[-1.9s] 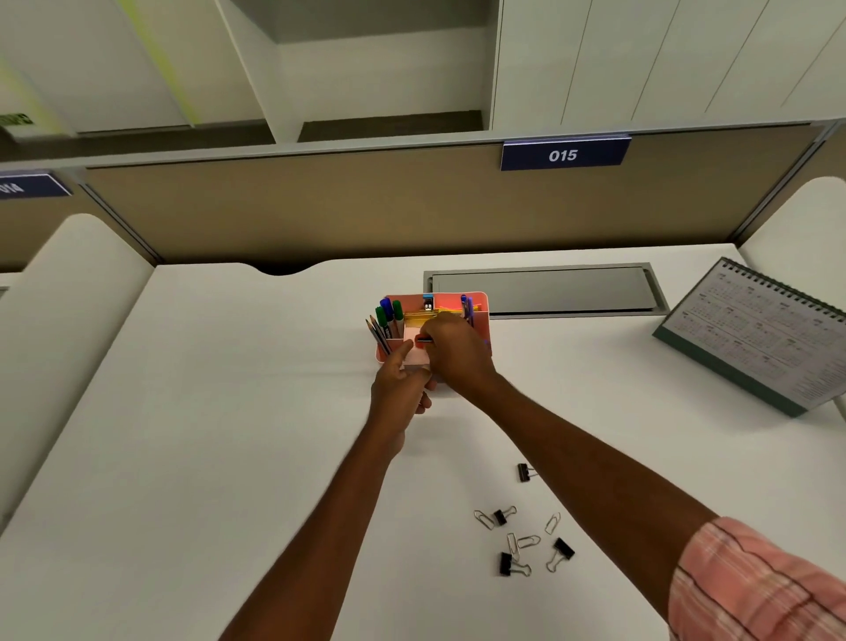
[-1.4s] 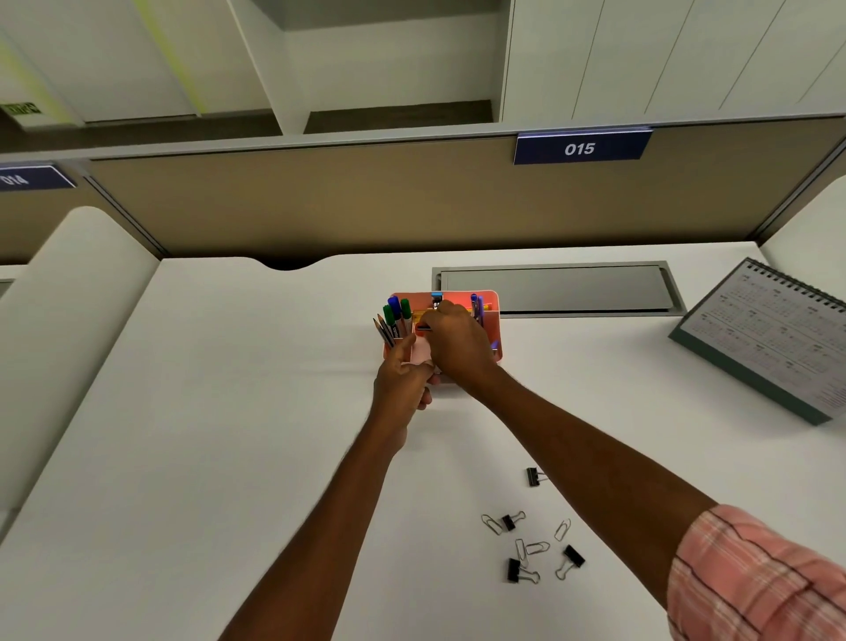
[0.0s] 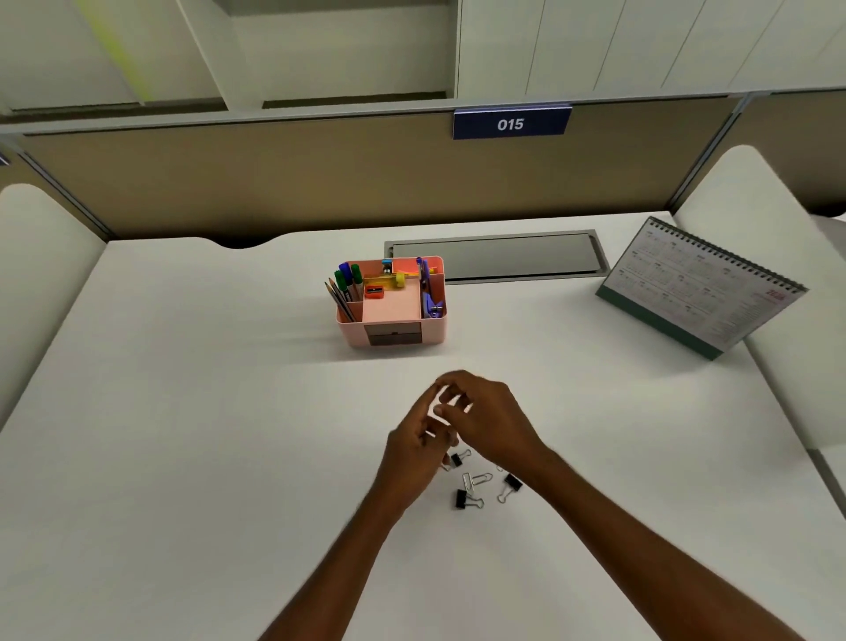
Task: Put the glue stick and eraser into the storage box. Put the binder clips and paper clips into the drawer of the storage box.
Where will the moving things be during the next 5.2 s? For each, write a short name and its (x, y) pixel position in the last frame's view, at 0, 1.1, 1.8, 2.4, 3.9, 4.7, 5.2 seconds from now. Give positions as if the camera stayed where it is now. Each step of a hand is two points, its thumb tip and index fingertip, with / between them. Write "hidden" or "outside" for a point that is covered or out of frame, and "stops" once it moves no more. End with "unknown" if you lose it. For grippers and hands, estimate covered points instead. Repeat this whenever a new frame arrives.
clear plastic drawer: (394, 340) (394, 340) (394, 340) (397, 339) (396, 362) (404, 359) (404, 359)
black binder clip: (513, 484) (492, 477) (492, 471) (492, 471) (488, 463) (403, 350) (406, 363)
black binder clip: (461, 500) (467, 487) (460, 475) stops
left hand: (449, 427)/(442, 383) (468, 492)/(460, 452) (449, 478)/(444, 439) (406, 375)/(385, 336) (417, 410)/(398, 380) (395, 345)/(392, 349) (397, 353)/(383, 355)
right hand: (441, 406)/(437, 386) (498, 485)/(505, 452) (475, 510)/(520, 440) (470, 488)/(514, 429) (495, 481)/(489, 464) (481, 430)/(480, 416) (483, 426)/(485, 420)

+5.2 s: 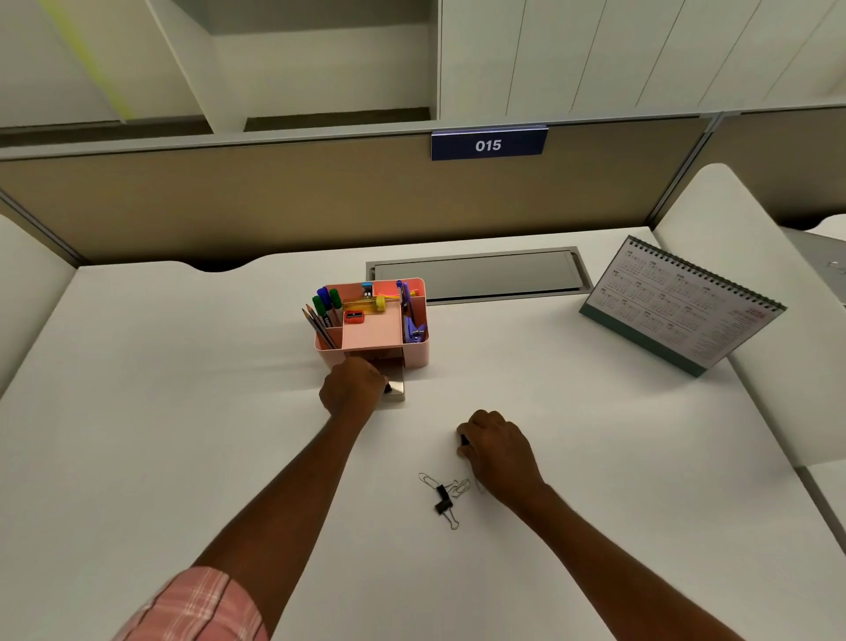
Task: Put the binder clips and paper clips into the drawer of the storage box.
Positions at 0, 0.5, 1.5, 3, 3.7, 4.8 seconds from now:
black binder clip: (464, 439) (462, 438) (364, 371) (370, 390) stops
black binder clip: (443, 506) (443, 506) (443, 506) hidden (408, 451) (386, 391)
left hand: (378, 378)/(364, 381) (409, 406)/(402, 414) (356, 366)/(352, 388) (394, 428)/(396, 434) (407, 448)/(409, 451) (384, 381)/(371, 384)
right hand: (468, 453)/(469, 446) (461, 444)/(461, 435) (455, 519)/(436, 498) (463, 542)/(448, 528) (442, 510)/(437, 467) (450, 507)/(455, 501)

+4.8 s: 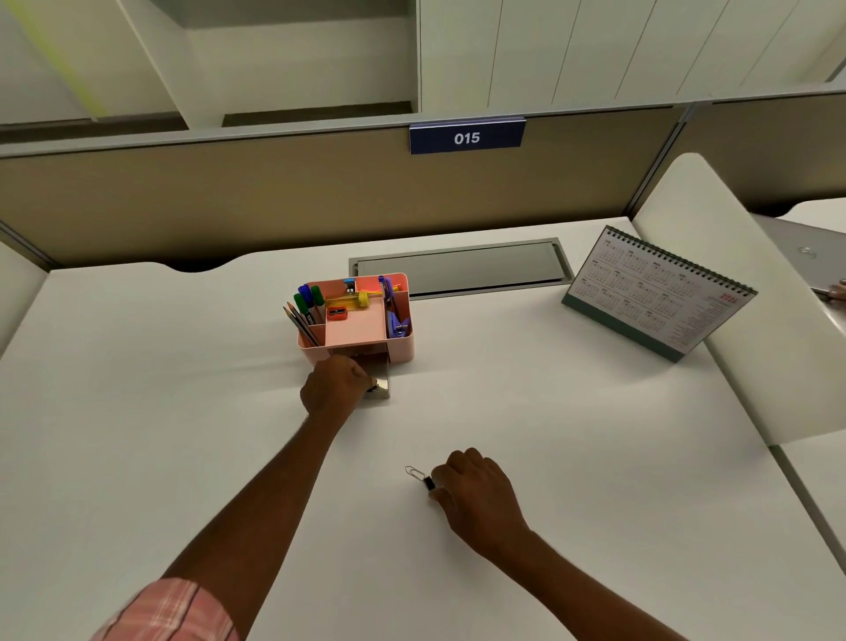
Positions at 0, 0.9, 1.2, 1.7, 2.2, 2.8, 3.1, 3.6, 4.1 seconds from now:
clear plastic drawer: (374, 383) (374, 383) (374, 383) (374, 383) (374, 383) (374, 383) (361, 381) (362, 363) (361, 360)
black binder clip: (430, 484) (426, 474) (421, 475) (362, 385) (365, 383) (363, 383) (363, 383) hidden hidden
left hand: (369, 377)/(356, 380) (419, 460)/(421, 464) (424, 472)/(422, 478) (358, 383)/(353, 384) (358, 378)/(349, 380) (365, 398)/(364, 400) (383, 425)/(366, 396) (388, 396)/(369, 363) (388, 387)/(370, 359)
right hand: (438, 499)/(443, 493) (424, 482)/(431, 474) (425, 481)/(427, 473) (443, 501)/(437, 478) (452, 503)/(444, 483) (452, 494)/(469, 455) (453, 510)/(476, 451) stops

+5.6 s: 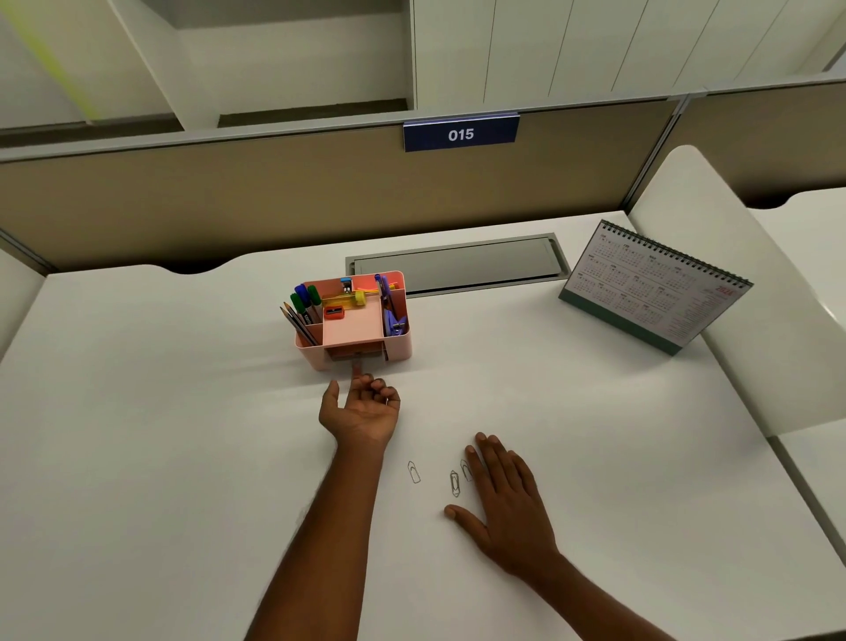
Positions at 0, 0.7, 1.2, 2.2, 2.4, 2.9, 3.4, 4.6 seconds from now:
clear plastic drawer: (356, 353) (356, 365) (358, 371) stops
silver paper clip: (455, 482) (455, 482) (455, 482) (455, 474) (448, 456) (444, 447) stops
silver paper clip: (455, 485) (455, 485) (455, 485) (452, 477) (446, 459) (443, 450) stops
left hand: (343, 380)/(366, 367) (345, 399)/(367, 384) (348, 404)/(371, 387) (413, 486)/(403, 458) (414, 481)/(406, 454) (414, 477)/(410, 453) (417, 469)/(413, 459) (402, 504)/(417, 490)
right hand: (454, 503)/(476, 446) (453, 504)/(475, 447) (454, 504)/(475, 448) (448, 555)/(460, 487) (441, 533)/(455, 468) (457, 549)/(481, 484) (468, 482)/(481, 458) (499, 496)/(481, 489)

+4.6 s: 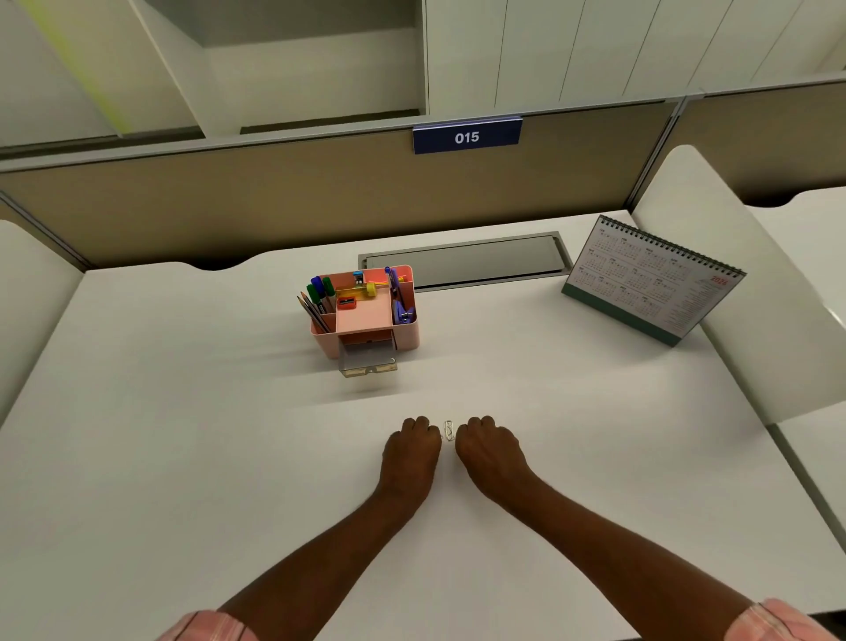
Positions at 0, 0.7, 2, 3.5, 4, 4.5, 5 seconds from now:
silver paper clip: (448, 432) (448, 432) (448, 432) (448, 431) (441, 442) (433, 453) (433, 453)
left hand: (409, 482)/(423, 468) (408, 474)/(419, 462) (365, 347)/(357, 350) (377, 374)/(372, 372) (361, 354)/(349, 359) (358, 355)/(358, 360) (432, 415)/(432, 409)
right hand: (501, 475)/(483, 468) (497, 461)/(483, 456) (491, 455)/(497, 453) (451, 434)/(464, 439) (470, 477)/(458, 459) (473, 459)/(466, 449) (468, 428)/(466, 434)

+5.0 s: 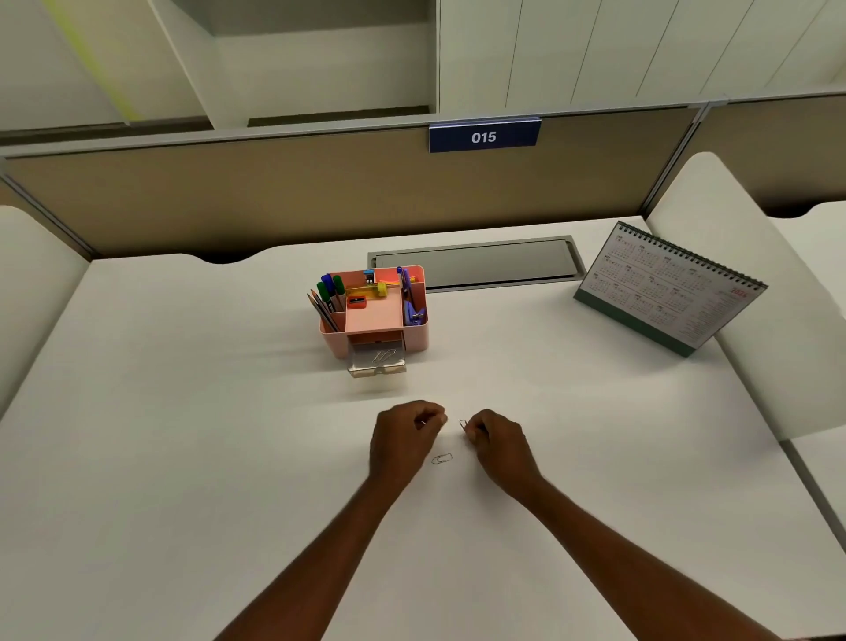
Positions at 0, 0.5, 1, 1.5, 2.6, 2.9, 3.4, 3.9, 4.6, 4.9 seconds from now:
clear plastic drawer: (377, 358) (377, 358) (377, 358) (377, 358) (377, 358) (377, 358) (377, 358) (377, 358) (373, 353) (374, 337)
silver paper clip: (464, 424) (449, 434) (378, 367) hidden hidden hidden hidden hidden hidden hidden
silver paper clip: (442, 459) (442, 459) (440, 459) hidden (427, 429) (421, 420) (371, 350) hidden hidden hidden
left hand: (442, 419)/(442, 414) (442, 433)/(442, 435) (372, 357)/(362, 358) (369, 347)/(357, 355) (411, 406)/(409, 405) (416, 411)/(416, 413) (368, 354)/(364, 347) (369, 353)/(360, 343) (373, 410)/(369, 381) (373, 399)/(370, 370)
right hand: (477, 433)/(475, 440) (474, 444)/(460, 441) (467, 472)/(464, 468) (489, 492)/(476, 484) (441, 432)/(443, 437) (430, 419)/(430, 422) (427, 400)/(423, 402) (400, 405)/(397, 399) (387, 417)/(389, 369) (390, 399)/(393, 351)

